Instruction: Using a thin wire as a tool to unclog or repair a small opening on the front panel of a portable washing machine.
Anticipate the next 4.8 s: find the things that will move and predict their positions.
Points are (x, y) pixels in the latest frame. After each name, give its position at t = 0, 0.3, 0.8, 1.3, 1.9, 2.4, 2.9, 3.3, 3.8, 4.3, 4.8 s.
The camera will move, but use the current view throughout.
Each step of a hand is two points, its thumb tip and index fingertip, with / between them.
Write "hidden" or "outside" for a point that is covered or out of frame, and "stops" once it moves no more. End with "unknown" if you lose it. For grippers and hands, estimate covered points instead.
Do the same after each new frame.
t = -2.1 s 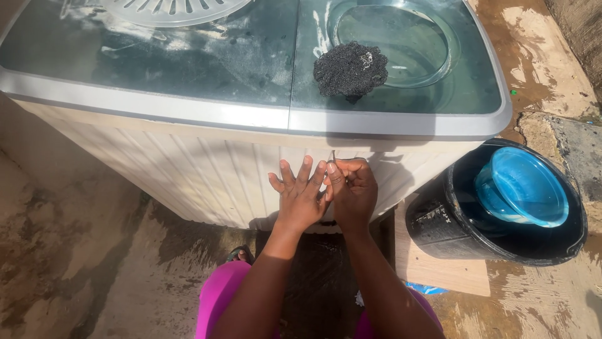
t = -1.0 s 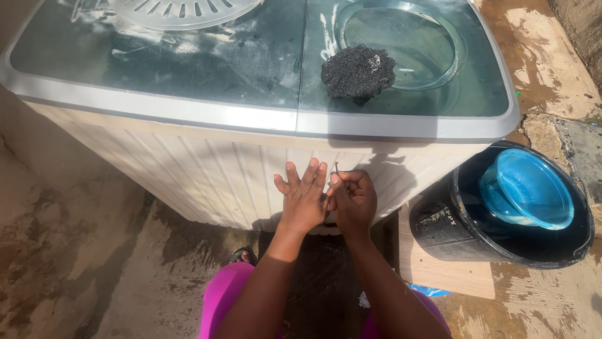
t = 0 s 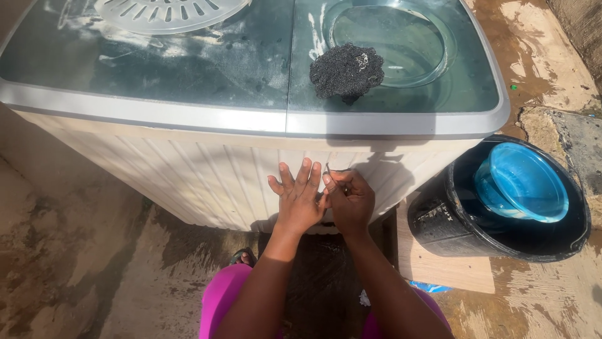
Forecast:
thin dark wire: (329, 171) (330, 171) (330, 172) (332, 171) (356, 171) (354, 171) (357, 171) (350, 176) stops
right hand: (328, 177)/(331, 178) (328, 179)/(331, 180) (327, 180)/(331, 182) (331, 179)/(334, 179) (355, 179)/(358, 179) (351, 179)/(354, 179) (353, 179)/(357, 178) (347, 181)/(350, 182) stops

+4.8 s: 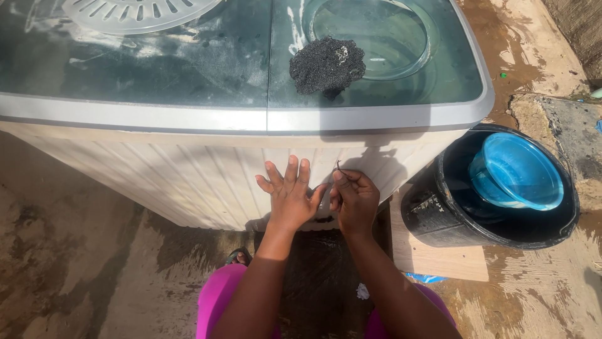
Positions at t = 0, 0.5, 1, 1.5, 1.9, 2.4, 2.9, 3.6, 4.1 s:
thin dark wire: (339, 168) (338, 168) (338, 170) (348, 170) (360, 172) (364, 166) (365, 164) (364, 167) (372, 168)
right hand: (338, 174)/(336, 174) (339, 174)/(337, 175) (339, 176)/(338, 179) (346, 177)/(346, 179) (360, 177)/(359, 181) (365, 171)/(363, 173) (365, 171)/(365, 172) (366, 173)/(368, 175) (372, 171)/(374, 173)

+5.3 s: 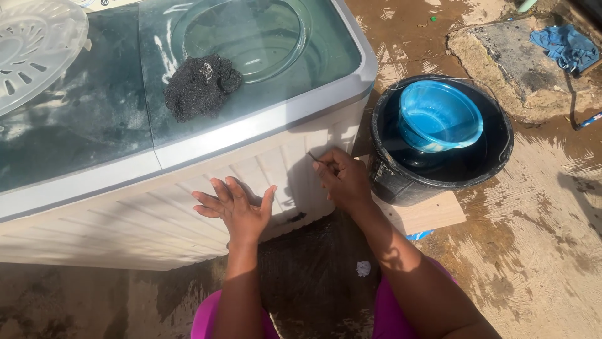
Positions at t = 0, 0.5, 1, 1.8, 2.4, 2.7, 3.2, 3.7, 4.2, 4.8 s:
thin dark wire: (314, 158) (313, 163) (316, 162) (330, 149) (329, 150) (335, 141) (330, 145) stops
right hand: (313, 168)/(318, 171) (312, 169)/(318, 172) (318, 170)/(324, 170) (332, 152)/(335, 158) (332, 154)/(335, 158) (334, 148)/(337, 153) (331, 151)/(333, 158) (328, 154)/(331, 159) (329, 147)/(329, 154) (331, 148)/(334, 155)

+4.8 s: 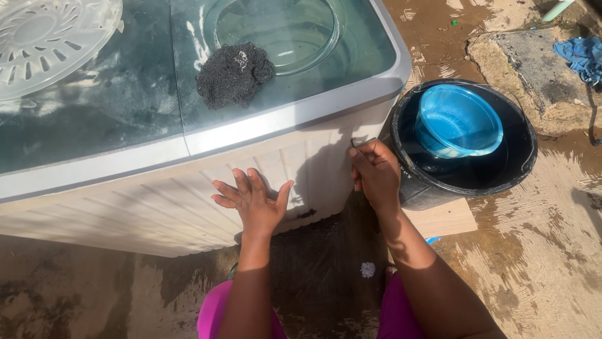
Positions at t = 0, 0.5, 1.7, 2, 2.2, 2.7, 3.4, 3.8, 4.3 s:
thin dark wire: (354, 145) (356, 143) (356, 144) (353, 156) (357, 145) (356, 153) (357, 147) (352, 154) (348, 164)
right hand: (355, 148)/(357, 155) (355, 150)/(356, 154) (358, 149)/(358, 154) (351, 162)/(354, 169) (359, 150)/(360, 157) (354, 161)/(356, 167) (357, 152)/(359, 157) (351, 162)/(353, 167) (348, 169)/(354, 172)

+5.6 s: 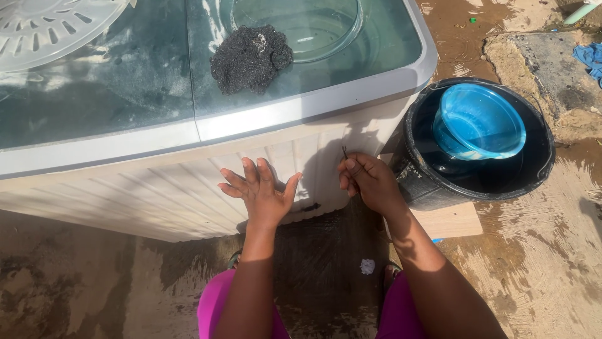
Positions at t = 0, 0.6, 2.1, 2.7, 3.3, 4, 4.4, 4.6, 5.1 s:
thin dark wire: (345, 154) (342, 158) (344, 169) (355, 112) (329, 41) (324, 41) (333, 35) stops
left hand: (298, 174)/(260, 160) (297, 174)/(260, 160) (293, 175)/(260, 160) (272, 190)/(256, 170) (200, 78)/(178, 18) (226, 76)/(199, 28) (229, 88)/(201, 43) (227, 86)/(198, 42) (228, 93)/(201, 48)
right hand: (348, 162)/(339, 172) (346, 160)/(335, 172) (338, 177)/(335, 177) (334, 149)/(327, 135) (342, 74)/(310, 53) (346, 81)/(310, 51) (429, 123)/(417, 98) (473, 148)/(465, 131) (492, 190)/(489, 180)

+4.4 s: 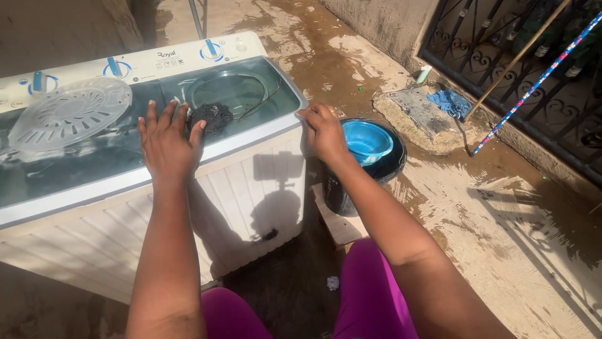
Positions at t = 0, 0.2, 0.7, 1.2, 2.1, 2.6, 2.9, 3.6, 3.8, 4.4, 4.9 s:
blue plastic bowl: (365, 142) (365, 142) (365, 142) (365, 142) (364, 129) (368, 126) (369, 125) (363, 133) (365, 130) (352, 142) (309, 199)
left hand: (204, 123)/(186, 106) (203, 122)/(184, 106) (203, 125)/(186, 108) (248, 136)/(244, 122) (354, 141)/(340, 134) (347, 141)/(333, 132) (343, 142)/(334, 132) (342, 143)/(332, 133) (345, 144)/(329, 134) (346, 149)/(335, 146) (295, 208)/(276, 208)
right hand: (310, 124)/(298, 112) (341, 135)/(333, 127) (374, 164)/(370, 158) (374, 166)/(371, 160) (377, 138)/(387, 130) (376, 141)/(395, 129) (377, 140)/(383, 132) (379, 136)/(385, 137) (383, 135)/(388, 137) (378, 149)/(380, 150) (340, 207)/(340, 205)

